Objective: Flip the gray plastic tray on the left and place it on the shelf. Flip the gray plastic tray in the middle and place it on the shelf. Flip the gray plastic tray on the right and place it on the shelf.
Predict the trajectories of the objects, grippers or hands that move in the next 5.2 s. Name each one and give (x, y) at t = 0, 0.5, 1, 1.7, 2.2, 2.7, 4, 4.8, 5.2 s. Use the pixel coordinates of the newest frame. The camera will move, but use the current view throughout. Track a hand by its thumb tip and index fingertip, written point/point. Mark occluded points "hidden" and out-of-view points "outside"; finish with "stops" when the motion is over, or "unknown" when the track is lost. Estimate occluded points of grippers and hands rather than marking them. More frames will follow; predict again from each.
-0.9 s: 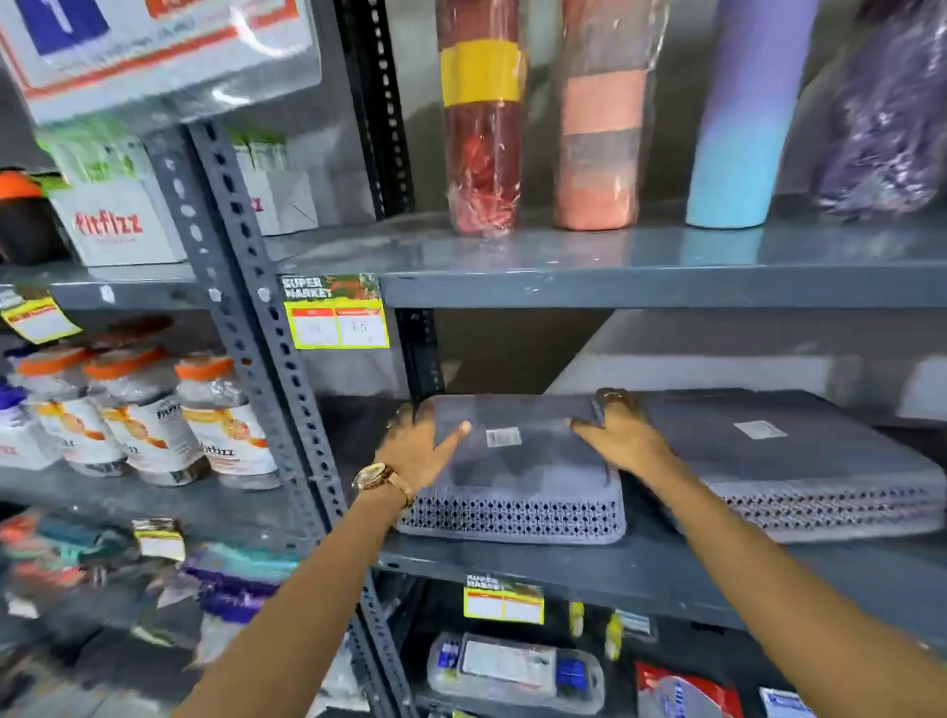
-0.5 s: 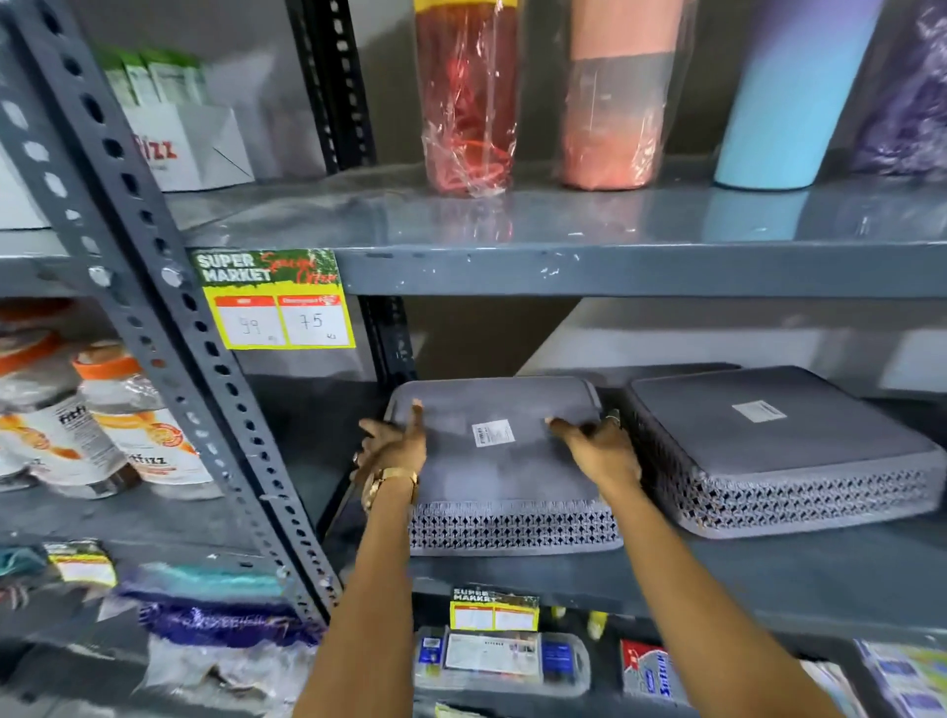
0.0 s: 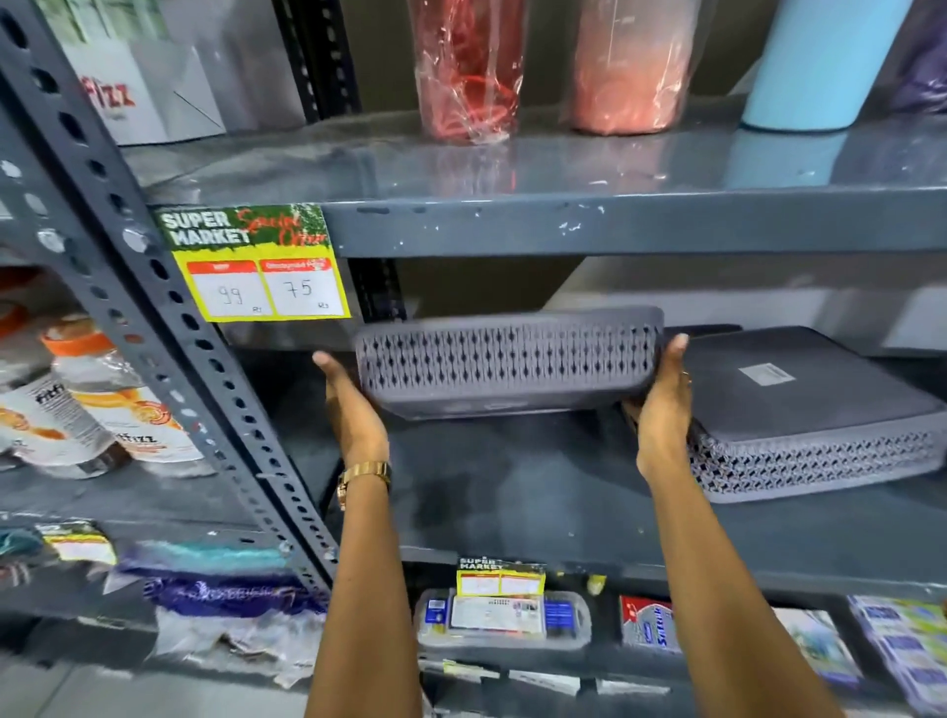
gray perforated plastic tray: (507, 363) (494, 433) (474, 439) stops
gray perforated plastic tray: (799, 407) (799, 407) (799, 407) (815, 402) (876, 376) (803, 449) (829, 452) stops
left hand: (316, 348)/(339, 364) (386, 411)/(356, 413) (487, 384)/(428, 370) (723, 351)/(705, 376) (675, 380)/(669, 366) (668, 483)/(657, 451) outside outside outside
right hand: (684, 334)/(650, 349) (633, 448)/(623, 440) (645, 445)/(643, 437) (921, 330)/(887, 365) outside outside/(943, 466) outside outside outside

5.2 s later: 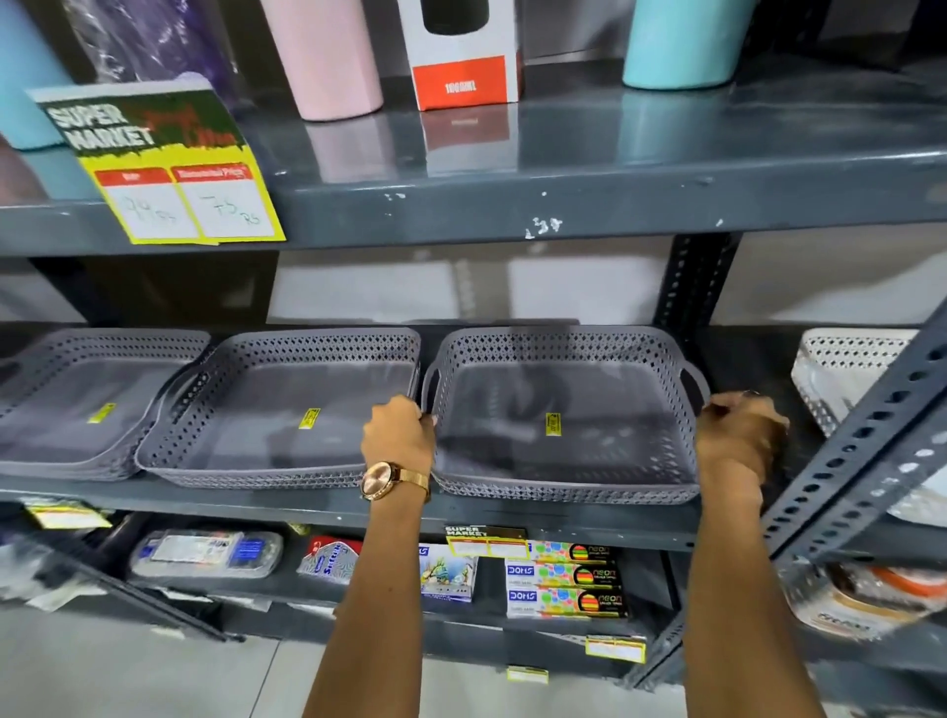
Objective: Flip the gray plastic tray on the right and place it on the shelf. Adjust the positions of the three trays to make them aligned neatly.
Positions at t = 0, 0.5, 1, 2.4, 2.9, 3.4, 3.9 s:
gray perforated plastic tray: (86, 403) (86, 403) (106, 403) (62, 419) (49, 418) (35, 417) outside
gray perforated plastic tray: (289, 407) (289, 407) (282, 410) (272, 420) (269, 422) (271, 425) (210, 439)
gray perforated plastic tray: (562, 413) (533, 419) (496, 419) (491, 432) (490, 437) (486, 445) (370, 482)
left hand: (431, 410)/(415, 428) (202, 440)/(175, 413) (157, 441)/(153, 427) (143, 445)/(146, 430) (147, 446)/(150, 432) (147, 441)/(154, 427) (83, 447)/(106, 432)
right hand: (721, 409)/(718, 403) (404, 419)/(455, 434) (396, 430)/(425, 435) (395, 448)/(424, 454) (395, 449)/(418, 460) (393, 457)/(424, 460) (263, 428)/(337, 428)

